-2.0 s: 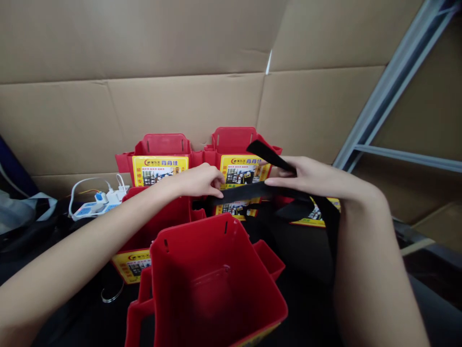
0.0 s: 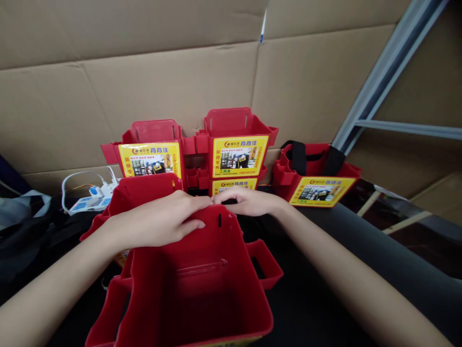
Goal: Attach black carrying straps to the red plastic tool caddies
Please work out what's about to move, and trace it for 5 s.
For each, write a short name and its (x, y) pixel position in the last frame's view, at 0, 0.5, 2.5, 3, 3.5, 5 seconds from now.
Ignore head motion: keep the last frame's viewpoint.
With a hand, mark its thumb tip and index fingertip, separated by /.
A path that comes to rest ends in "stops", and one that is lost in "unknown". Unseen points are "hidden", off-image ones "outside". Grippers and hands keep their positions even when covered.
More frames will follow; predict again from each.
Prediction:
red plastic tool caddy: (195, 275) (196, 277) (194, 279) (181, 290) (181, 284) (198, 304)
black carrying strap with metal buckle: (230, 201) (236, 204) (174, 264) (163, 256) (173, 234) (153, 220)
left hand: (204, 223)/(215, 214) (220, 215)/(217, 212) (159, 250)/(166, 252) (142, 254)/(157, 251) (92, 194)/(104, 200) (183, 322)/(170, 324)
right hand: (217, 209)/(216, 216) (228, 214)/(208, 204) (208, 235)/(207, 235) (186, 279)/(178, 252) (243, 285)/(226, 263) (173, 226)/(154, 178)

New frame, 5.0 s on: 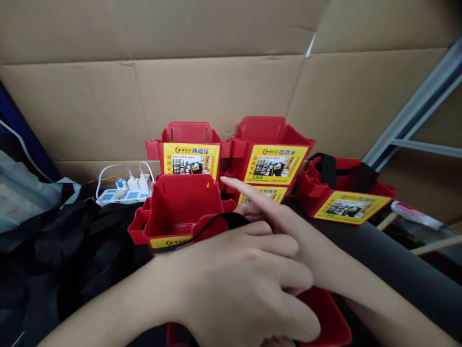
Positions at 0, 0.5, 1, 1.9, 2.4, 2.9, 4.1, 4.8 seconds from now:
red plastic tool caddy: (318, 313) (323, 311) (323, 311) (323, 311) (253, 265) stops
black carrying strap with metal buckle: (217, 222) (198, 241) (249, 229) (215, 235) (197, 214) (184, 200) (196, 198) (230, 187)
right hand: (240, 230)/(218, 180) (218, 250)/(200, 201) (225, 226)/(233, 250) (200, 235)/(226, 278) (251, 224)/(235, 222) (250, 227)/(233, 224) (247, 199)/(228, 209) (234, 195)/(222, 183)

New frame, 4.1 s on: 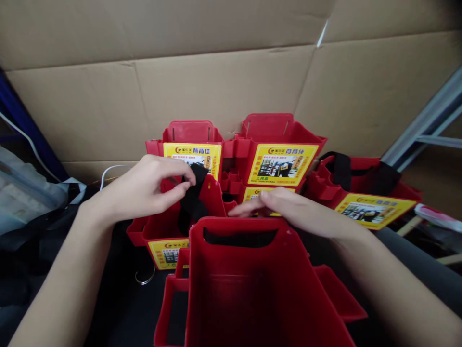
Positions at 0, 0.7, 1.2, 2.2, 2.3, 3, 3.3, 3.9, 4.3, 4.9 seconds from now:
black carrying strap with metal buckle: (195, 200) (230, 189) (243, 184) (230, 190) (226, 189) (186, 179) (233, 207) (264, 180) (265, 163) (246, 173)
left hand: (187, 185)/(194, 187) (204, 189)/(205, 198) (182, 200)/(187, 198) (241, 201)/(240, 181) (231, 189)/(233, 189) (201, 162)/(199, 172) (236, 203)/(232, 214) (241, 192)/(243, 198) (238, 171)/(240, 180) (230, 150)/(227, 168)
right hand: (249, 202)/(229, 213) (234, 198)/(222, 184) (313, 160)/(297, 158) (235, 187)/(234, 189) (234, 185)/(234, 186) (310, 240)/(262, 224) (276, 215)/(257, 214) (263, 169)/(261, 152) (290, 185)/(288, 157) (231, 204)/(241, 207)

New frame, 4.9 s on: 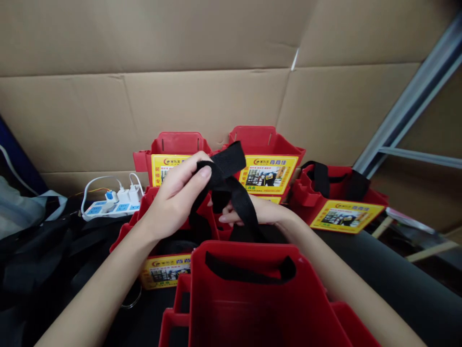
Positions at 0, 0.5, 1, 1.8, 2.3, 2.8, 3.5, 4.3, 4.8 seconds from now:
black carrying strap with metal buckle: (231, 185) (236, 187) (225, 177) (228, 222) (234, 214) (216, 199) (218, 203) (224, 205) (217, 203)
left hand: (214, 166)/(212, 184) (204, 162)/(210, 165) (157, 140)/(164, 143) (225, 224)/(220, 236) (226, 227)/(233, 238) (210, 184)/(209, 187) (214, 186)/(223, 188) (211, 189)/(218, 192) (214, 187)/(219, 186)
right hand: (219, 216)/(229, 217) (255, 160)/(241, 157) (248, 189)/(222, 179) (225, 193)/(211, 189) (224, 201)/(220, 212) (228, 193)/(226, 178) (228, 184)/(222, 178) (225, 189)/(219, 180) (221, 196)/(220, 184)

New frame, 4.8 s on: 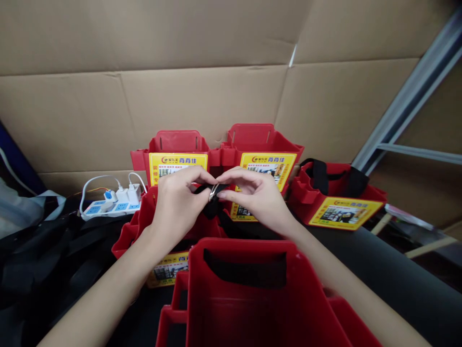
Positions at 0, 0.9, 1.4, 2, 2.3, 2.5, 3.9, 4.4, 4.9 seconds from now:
black carrying strap with metal buckle: (215, 200) (218, 199) (214, 184) (220, 184) (224, 187) (218, 182) (226, 195) stops
left hand: (212, 185)/(217, 184) (211, 190)/(213, 188) (202, 181)/(198, 179) (209, 185)/(205, 186) (210, 184)/(207, 188) (209, 184)/(206, 187) (215, 193)/(218, 193) (212, 198)/(217, 185) (223, 193)/(222, 180)
right hand: (218, 193)/(218, 181) (242, 169)/(244, 168) (224, 197)/(228, 182) (228, 186)/(224, 186) (225, 182)/(229, 179) (226, 183)/(225, 155) (233, 181)/(226, 174) (230, 188)/(225, 186) (231, 181)/(227, 179)

